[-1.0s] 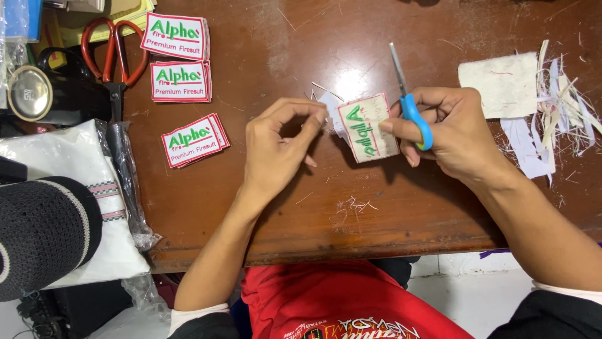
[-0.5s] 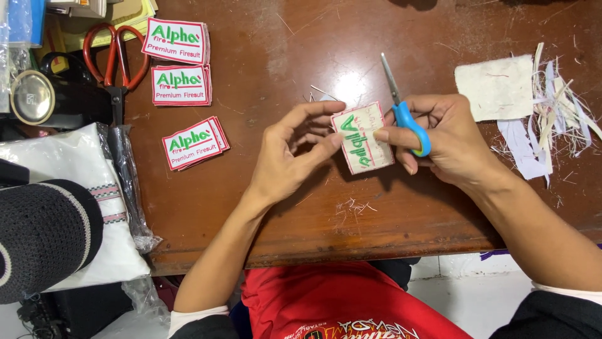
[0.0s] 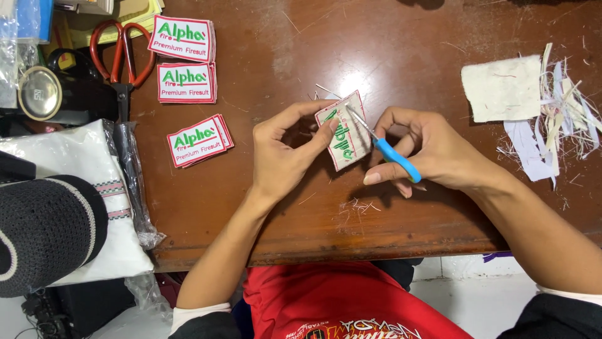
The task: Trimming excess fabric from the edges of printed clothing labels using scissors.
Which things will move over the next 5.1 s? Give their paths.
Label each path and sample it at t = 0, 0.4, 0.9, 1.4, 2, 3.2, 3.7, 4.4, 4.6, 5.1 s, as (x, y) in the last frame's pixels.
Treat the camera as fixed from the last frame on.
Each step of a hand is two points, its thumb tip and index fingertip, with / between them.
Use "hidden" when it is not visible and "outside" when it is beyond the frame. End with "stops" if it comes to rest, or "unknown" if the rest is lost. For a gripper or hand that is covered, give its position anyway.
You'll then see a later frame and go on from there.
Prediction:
blue-handled scissors: (381, 144) (380, 144) (383, 138) (376, 146) (374, 143) (398, 128) (397, 131) (398, 149) (383, 156) (380, 153)
embroidered Alpha label with red border: (344, 131) (342, 128) (344, 123) (340, 124) (341, 122) (369, 144) (369, 145) (360, 131) (355, 129) (354, 130)
left hand: (336, 123)/(334, 105) (335, 122)/(333, 106) (338, 121)/(331, 102) (336, 114)/(330, 95) (336, 115)/(329, 95) (360, 137)/(359, 128) (359, 135)/(359, 133) (338, 126)/(338, 119) stops
right hand: (372, 183)/(382, 148) (371, 184)/(384, 155) (372, 167)/(371, 143) (370, 181)/(379, 151) (363, 176)/(381, 148) (372, 143)/(377, 140) (373, 142)/(377, 142) (385, 193)/(394, 168) (371, 196)/(391, 177) (367, 192)/(391, 173)

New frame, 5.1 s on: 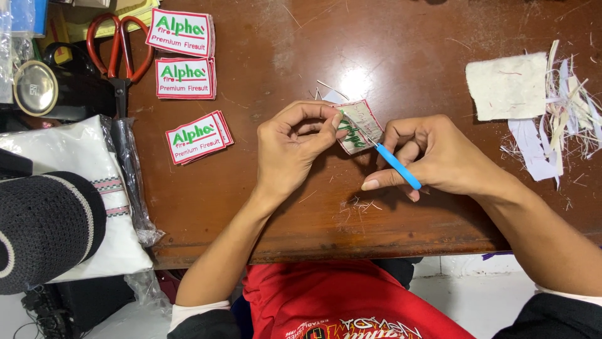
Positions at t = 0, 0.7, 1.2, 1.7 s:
blue-handled scissors: (383, 151) (402, 117) (427, 93) (418, 102)
embroidered Alpha label with red border: (357, 127) (367, 135) (384, 111) (373, 122)
left hand: (340, 123)/(338, 116) (345, 129)/(344, 122) (327, 143)/(336, 122) (355, 143)/(353, 124)
right hand: (369, 191)/(393, 171) (377, 141)/(385, 132) (394, 115)/(405, 113) (388, 129)/(397, 125)

